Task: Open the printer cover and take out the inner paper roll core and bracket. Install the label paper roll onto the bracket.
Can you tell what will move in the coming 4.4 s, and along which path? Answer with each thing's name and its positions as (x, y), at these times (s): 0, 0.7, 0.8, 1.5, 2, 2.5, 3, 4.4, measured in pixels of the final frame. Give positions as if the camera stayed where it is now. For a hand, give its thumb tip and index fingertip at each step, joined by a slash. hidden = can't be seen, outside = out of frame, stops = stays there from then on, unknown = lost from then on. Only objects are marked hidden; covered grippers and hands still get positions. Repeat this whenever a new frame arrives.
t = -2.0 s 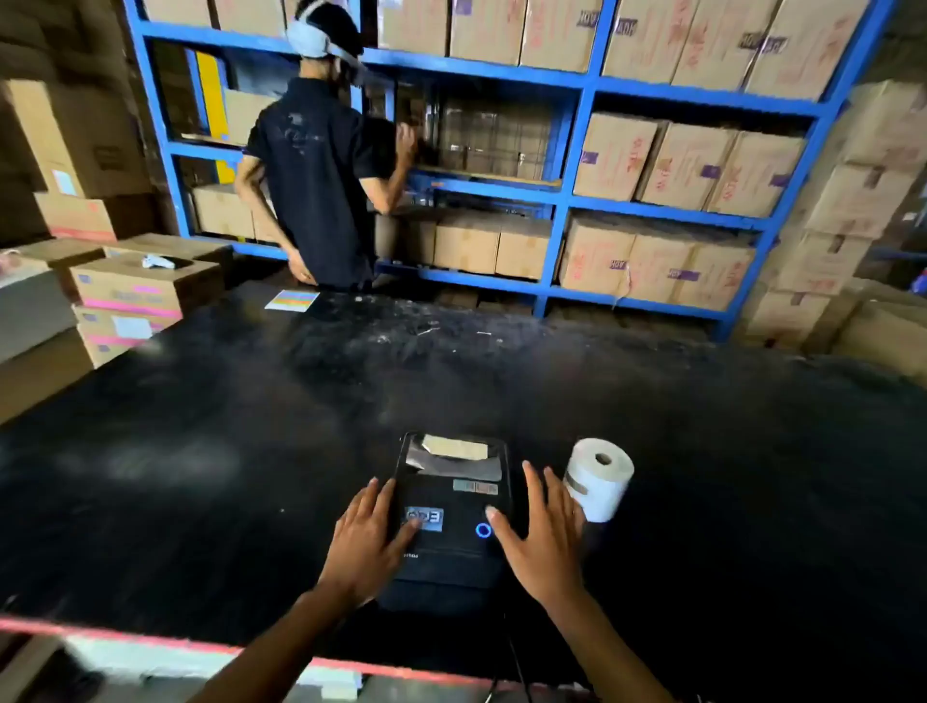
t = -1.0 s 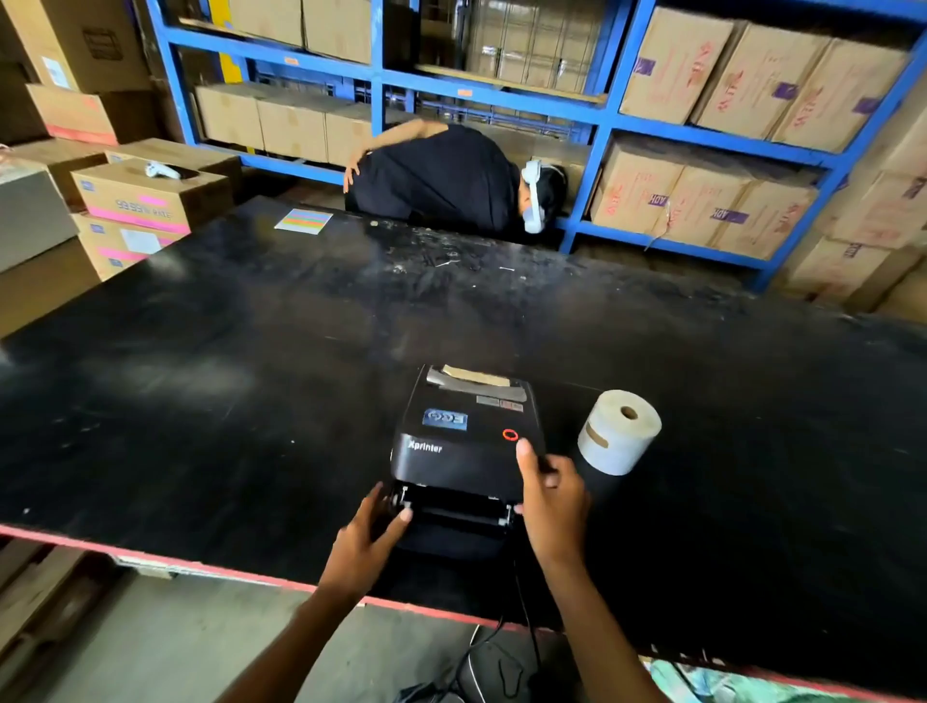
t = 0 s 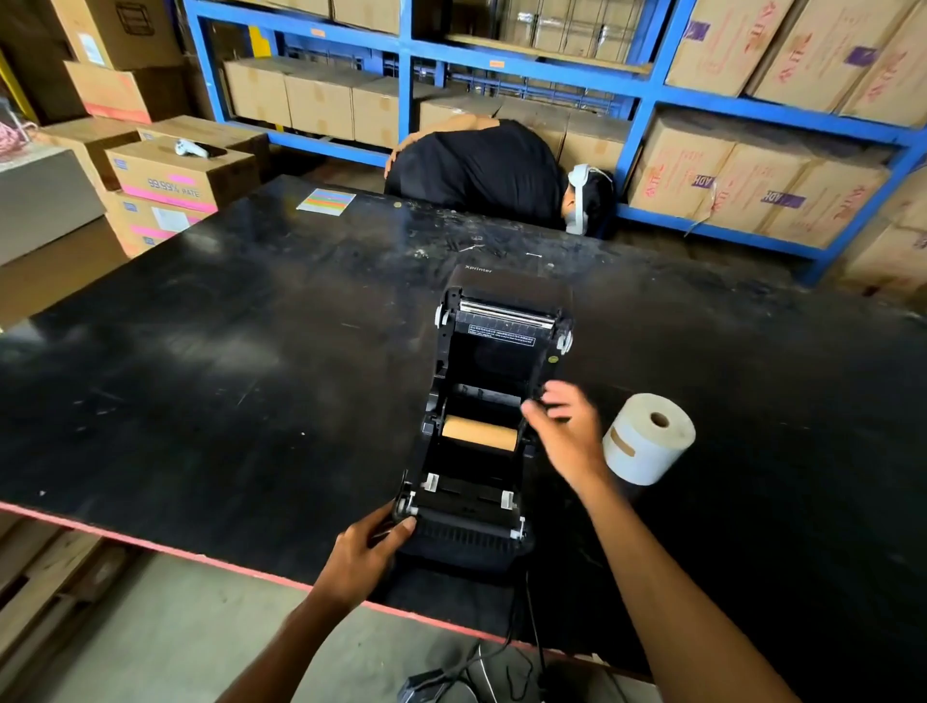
brown cardboard roll core: (479, 432) (505, 435) (533, 457) (748, 561) (718, 536) (679, 528) (694, 547) (694, 547)
black roll bracket spindle: hidden (522, 441) (558, 466) (761, 568) (731, 542) (689, 577) (677, 573) (677, 573)
black bracket end plate: hidden (467, 410) (498, 423) (658, 505) (693, 493) (693, 493) (693, 493) hidden
white label paper roll: (646, 438) (646, 438) (646, 438) (646, 438) (646, 438) (646, 438) (646, 438) (732, 470)
strip of brown tape: (621, 441) (621, 441) (621, 441) (621, 441) (621, 441) (621, 441) (621, 441) (785, 479)
left hand: (411, 522)/(416, 507) (451, 432)/(445, 400) (490, 438)/(491, 415) (627, 513)/(623, 493) (686, 543)/(672, 522) (635, 535)/(632, 518) (627, 450)/(617, 454) (762, 451)/(716, 457)
right hand: (524, 407)/(543, 387) (534, 461)/(535, 429) (561, 482)/(564, 445) (776, 572)/(781, 561) (726, 537)/(728, 536) (709, 570)/(728, 578) (717, 485)/(720, 469) (784, 470)/(771, 441)

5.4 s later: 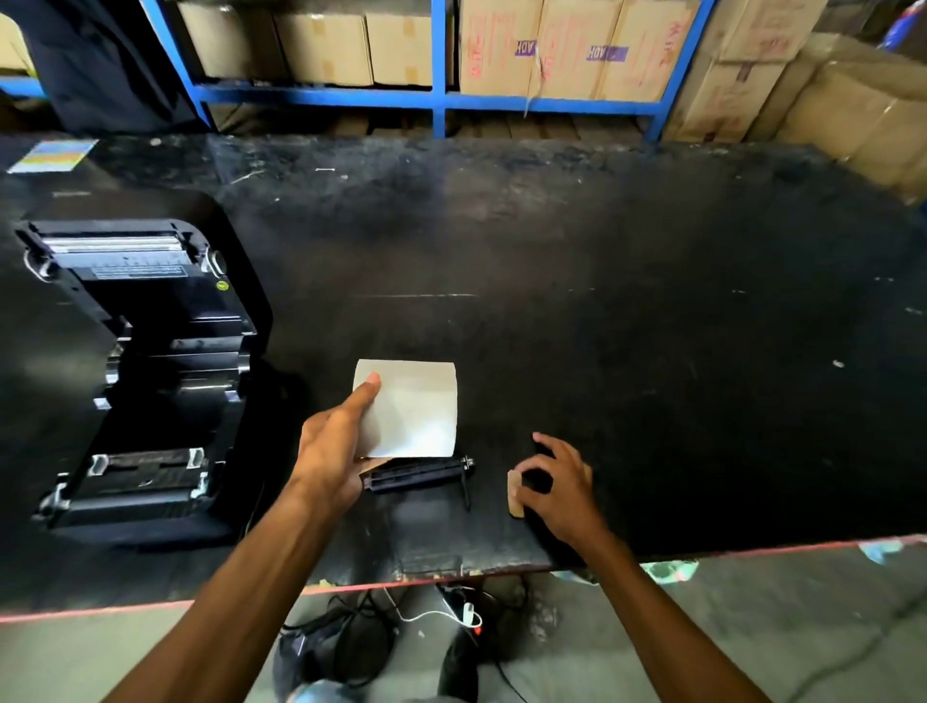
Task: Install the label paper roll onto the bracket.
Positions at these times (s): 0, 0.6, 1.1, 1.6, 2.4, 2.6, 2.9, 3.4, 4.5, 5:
black roll bracket spindle: (420, 474) (415, 471) (455, 412) (472, 374) (460, 359) (457, 356) hidden hidden (395, 330) hidden
black bracket end plate: hidden hidden hidden hidden hidden hidden hidden hidden (367, 347) (336, 351)
white label paper roll: (406, 409) (363, 408) (326, 404) (363, 392) (398, 382) (399, 381) (406, 373) (440, 349) (447, 342) (402, 362)
left hand: (382, 380)/(388, 406) (330, 381)/(334, 397) (281, 383)/(288, 396) (320, 369)/(331, 381) (365, 350)/(370, 366) (367, 351)/(373, 367) (374, 342)/(372, 353) (410, 306)/(402, 331) (360, 340)/(362, 335) (335, 373)/(334, 347)
right hand: (512, 488)/(515, 474) (453, 456)/(476, 454) (493, 403)/(495, 399) (513, 368)/(521, 350) (456, 372)/(456, 350) (458, 361)/(462, 333) (454, 344)/(461, 318) (468, 315)/(458, 323) (480, 312)/(462, 319) (428, 324)/(427, 328)

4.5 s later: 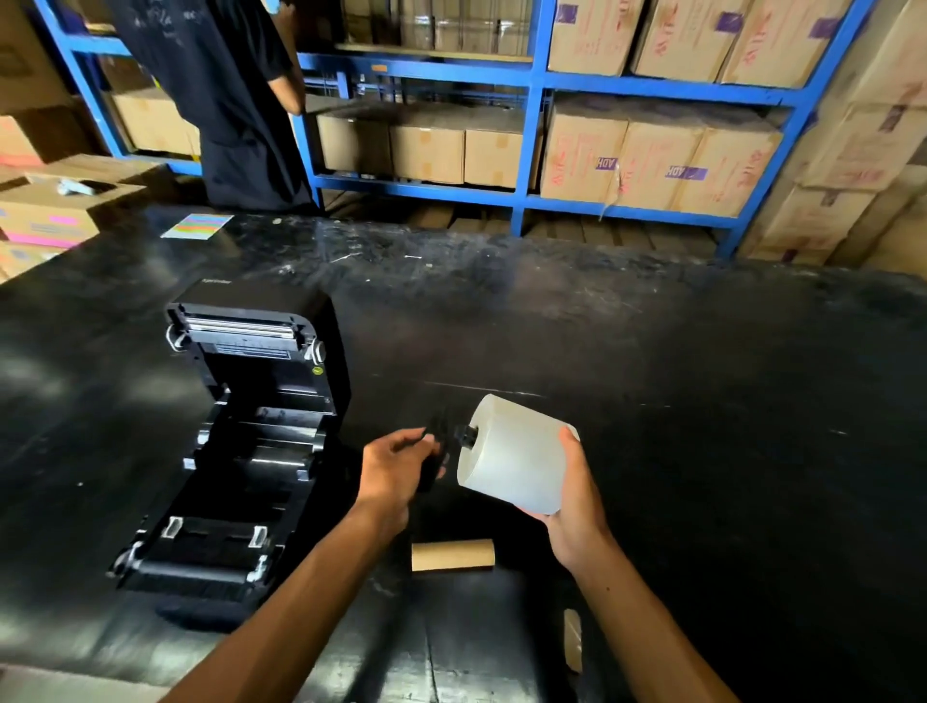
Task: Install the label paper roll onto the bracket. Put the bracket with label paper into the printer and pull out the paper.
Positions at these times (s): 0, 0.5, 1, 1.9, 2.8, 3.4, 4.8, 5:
black bracket end plate: (437, 449) (415, 456) (387, 461) hidden hidden hidden hidden hidden
white label paper roll: (517, 454) (472, 476) (447, 470) (210, 431) (216, 450) (227, 459) stops
left hand: (431, 439)/(434, 434) (408, 479)/(410, 451) (381, 472)/(384, 451) (167, 409)/(185, 432) (185, 452)/(203, 445) (183, 467)/(196, 463) (183, 459)/(165, 480) (182, 476)/(164, 491)
right hand: (557, 431)/(536, 434) (508, 446)/(501, 440) (485, 441)/(489, 416) (216, 419)/(276, 391) (237, 449)/(266, 405) (251, 470)/(286, 429) (259, 467)/(263, 477) (258, 481)/(260, 492)

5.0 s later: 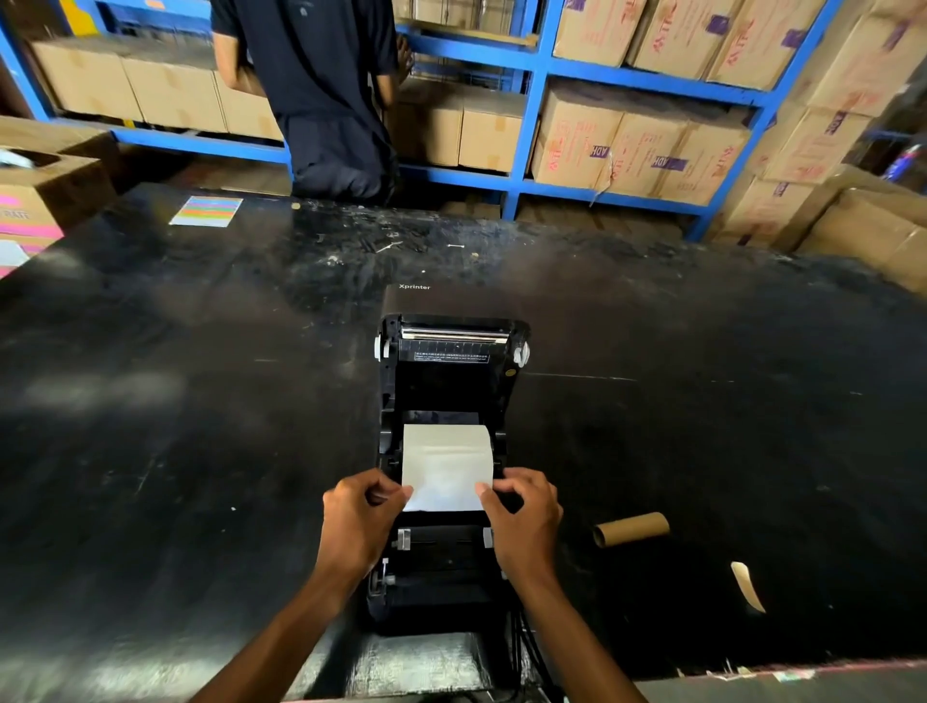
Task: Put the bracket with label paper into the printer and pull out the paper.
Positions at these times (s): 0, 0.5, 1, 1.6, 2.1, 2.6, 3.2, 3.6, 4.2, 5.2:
white label paper roll: (448, 465) (448, 467) (448, 468) (448, 469) (448, 469) (448, 469) (447, 472) (448, 473) (446, 476) (453, 496)
left hand: (409, 488)/(401, 505) (415, 490)/(404, 510) (413, 515)/(405, 535) (404, 513)/(408, 523) (406, 516)/(405, 530) (403, 515)/(403, 524) (409, 520)/(404, 526) (404, 513)/(402, 521) (398, 516)/(401, 524) (417, 695)/(420, 668)
right hand: (479, 485)/(486, 495) (478, 502)/(490, 517) (481, 516)/(484, 523) (480, 519)/(481, 527) (478, 509)/(478, 526) (480, 512)/(476, 524) (480, 507)/(478, 519) (483, 517)/(480, 529) (460, 648)/(453, 578) (487, 674)/(469, 649)

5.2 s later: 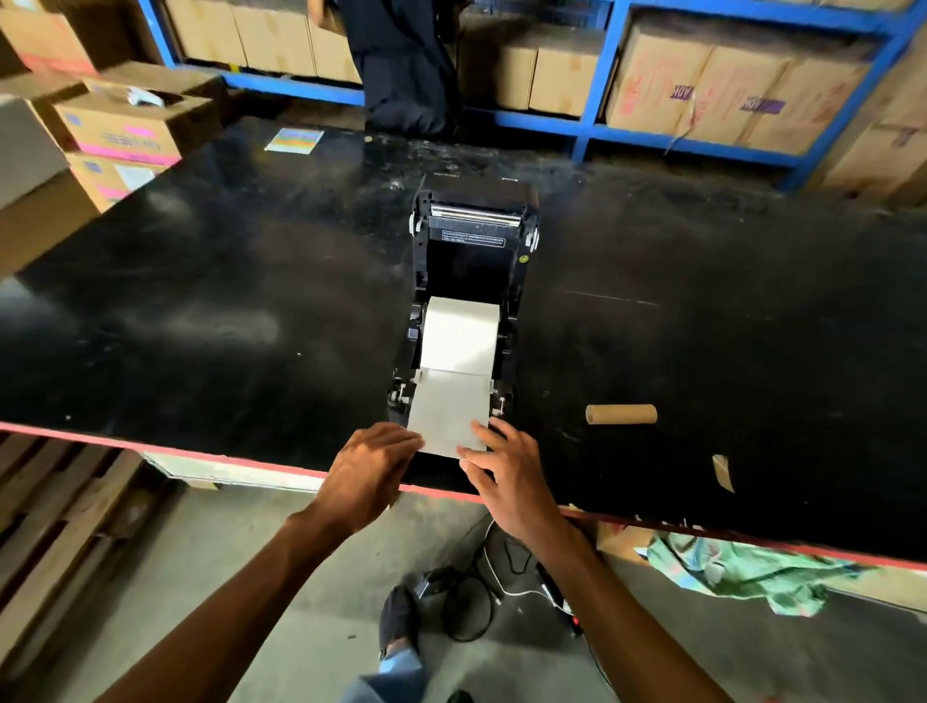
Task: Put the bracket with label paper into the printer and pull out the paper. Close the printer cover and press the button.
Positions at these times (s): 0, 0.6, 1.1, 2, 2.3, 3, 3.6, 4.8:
black label printer cover: (474, 235) (474, 235) (471, 230) (457, 341) stops
white label paper roll: (459, 342) (459, 340) (443, 448) stops
left hand: (411, 457)/(419, 454) (392, 429)/(403, 418) (369, 360)/(394, 405) (373, 344)/(388, 380) (403, 353)/(388, 388) (400, 369)/(401, 401) stops
right hand: (465, 457)/(458, 452) (454, 457)/(452, 450) (497, 178)/(507, 161) (481, 394)/(510, 321) (493, 369)/(542, 349) (497, 381)/(498, 390) stops

